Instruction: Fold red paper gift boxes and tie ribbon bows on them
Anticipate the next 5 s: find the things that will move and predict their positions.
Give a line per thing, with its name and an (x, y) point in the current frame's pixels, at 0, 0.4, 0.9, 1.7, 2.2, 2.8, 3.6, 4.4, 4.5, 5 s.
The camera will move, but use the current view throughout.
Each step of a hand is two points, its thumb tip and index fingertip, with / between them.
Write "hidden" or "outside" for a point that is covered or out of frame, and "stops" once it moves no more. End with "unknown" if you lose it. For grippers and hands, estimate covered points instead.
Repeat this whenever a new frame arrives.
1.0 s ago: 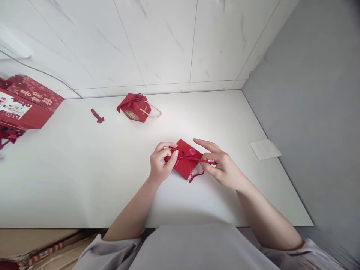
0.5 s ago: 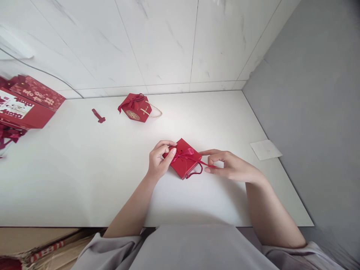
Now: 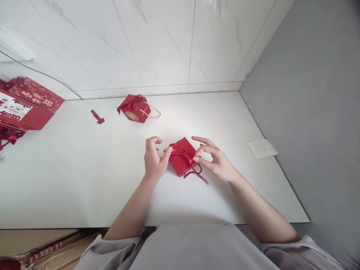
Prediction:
red square gift box with ribbon bow and dark red cord handles: (183, 157) (184, 157) (187, 159) (191, 164) (190, 158) (193, 152) (196, 162) (190, 166) stops
left hand: (171, 147)/(164, 143) (173, 154)/(167, 166) (176, 159)/(169, 169) (181, 177)/(180, 186) (183, 171)/(182, 187) (179, 159)/(180, 169) (170, 161)/(172, 168) (187, 173)/(181, 164) (187, 173)/(179, 168) (188, 175)/(176, 174)
right hand: (194, 159)/(194, 157) (193, 159)/(193, 160) (198, 151)/(201, 160) (198, 159)/(199, 168) (198, 148)/(198, 155) (203, 146)/(206, 156) (203, 145)/(207, 160) (196, 162)/(195, 170) (197, 161)/(197, 170) (196, 164)/(199, 170)

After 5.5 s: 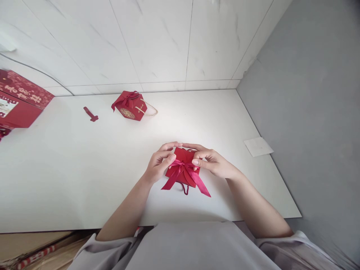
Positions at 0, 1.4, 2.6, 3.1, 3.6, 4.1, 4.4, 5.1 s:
red square gift box with ribbon bow and dark red cord handles: (183, 167) (182, 165) (183, 162) (184, 161) (180, 155) (178, 159) stops
left hand: (176, 155)/(172, 169) (175, 156)/(167, 166) (172, 154)/(166, 166) (176, 154)/(171, 165) (169, 149)/(166, 162) (166, 147)/(161, 159) (167, 147)/(161, 159) (170, 168)/(167, 185)
right hand: (194, 160)/(197, 171) (192, 156)/(194, 169) (195, 155)/(200, 168) (199, 146)/(197, 149) unknown

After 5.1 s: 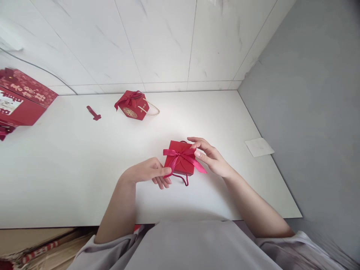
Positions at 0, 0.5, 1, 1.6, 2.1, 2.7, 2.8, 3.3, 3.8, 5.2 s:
left hand: (171, 167)/(168, 183) (173, 155)/(174, 165) (173, 159)/(169, 169) (165, 151)/(165, 151) (173, 151)/(171, 163) (175, 154)/(163, 156) (175, 154)/(163, 156) (171, 149)/(163, 155) (174, 154)/(168, 150) (166, 149)/(164, 153)
right hand: (195, 152)/(191, 153) (198, 148)/(200, 158) (198, 146)/(202, 157) (205, 141)/(200, 141) (173, 184)/(167, 176) (185, 177)/(175, 180) (188, 175)/(178, 178) (187, 189)/(180, 186) (192, 159)/(196, 172) (198, 167)/(203, 175)

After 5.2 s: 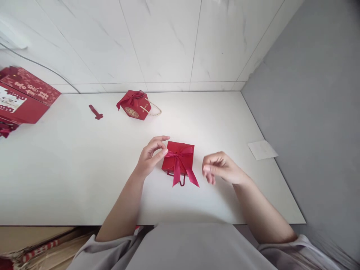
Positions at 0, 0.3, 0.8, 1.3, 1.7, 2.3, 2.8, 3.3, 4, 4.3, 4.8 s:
red square gift box with ribbon bow and dark red cord handles: (178, 159) (178, 159) (180, 160) (182, 162) (182, 163) (182, 163) (182, 163) (184, 164) (184, 163) (184, 164) (188, 167)
left hand: (168, 150)/(166, 154) (168, 149)/(164, 159) (169, 147)/(169, 160) (174, 154)/(166, 163) (175, 154)/(165, 164) (174, 153)/(169, 164) (173, 149)/(178, 156) (174, 150)/(175, 160) (175, 150)/(169, 163) (176, 151)/(166, 163) (180, 154)/(172, 166)
right hand: (201, 170)/(205, 177) (198, 149)/(193, 146) (193, 155)/(193, 163) (194, 155)/(195, 164) (195, 152)/(196, 162) (184, 177)/(190, 172) (196, 172)/(194, 174) (201, 160)/(205, 165) (204, 168)/(205, 166) (206, 170)/(206, 172) (214, 176)/(215, 177)

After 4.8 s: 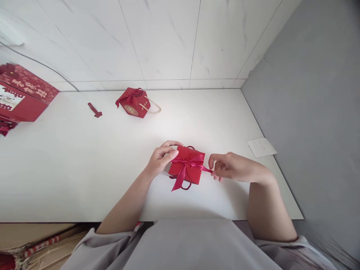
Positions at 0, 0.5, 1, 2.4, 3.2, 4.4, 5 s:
red square gift box with ribbon bow and dark red cord handles: (187, 164) (185, 163) (181, 159) (182, 159) (183, 162) (186, 164) (186, 165)
left hand: (178, 151)/(171, 163) (182, 160)/(169, 163) (178, 155)/(169, 161) (177, 154)/(168, 162) (176, 151)/(173, 163) (181, 162)/(184, 163) (182, 163)/(183, 164)
right hand: (213, 173)/(214, 174) (204, 162)/(204, 166) (195, 178)/(195, 178) (195, 204)/(189, 191) (195, 155)/(197, 167) (196, 153)/(198, 162) (196, 148)/(198, 160)

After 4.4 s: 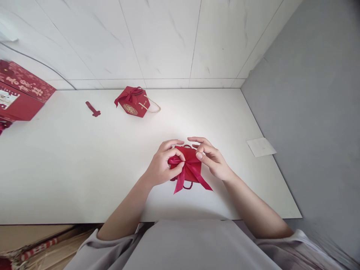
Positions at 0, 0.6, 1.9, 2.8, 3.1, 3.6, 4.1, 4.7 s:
red square gift box with ribbon bow and dark red cord handles: (186, 164) (186, 166) (185, 165) (185, 165) (185, 165) (185, 151) (187, 153) (189, 154)
left hand: (182, 163)/(184, 163) (182, 163)/(183, 164) (176, 153)/(172, 163) (172, 151)/(169, 154) (172, 185)/(169, 193) (177, 151)/(180, 160) (178, 160)/(176, 165) (176, 160)/(173, 165)
right hand: (197, 153)/(199, 162) (197, 148)/(198, 160) (197, 155)/(200, 170) (197, 154)/(200, 165) (194, 160)/(198, 167) (199, 146)/(199, 155) (201, 144)/(199, 155) (202, 143)/(203, 156)

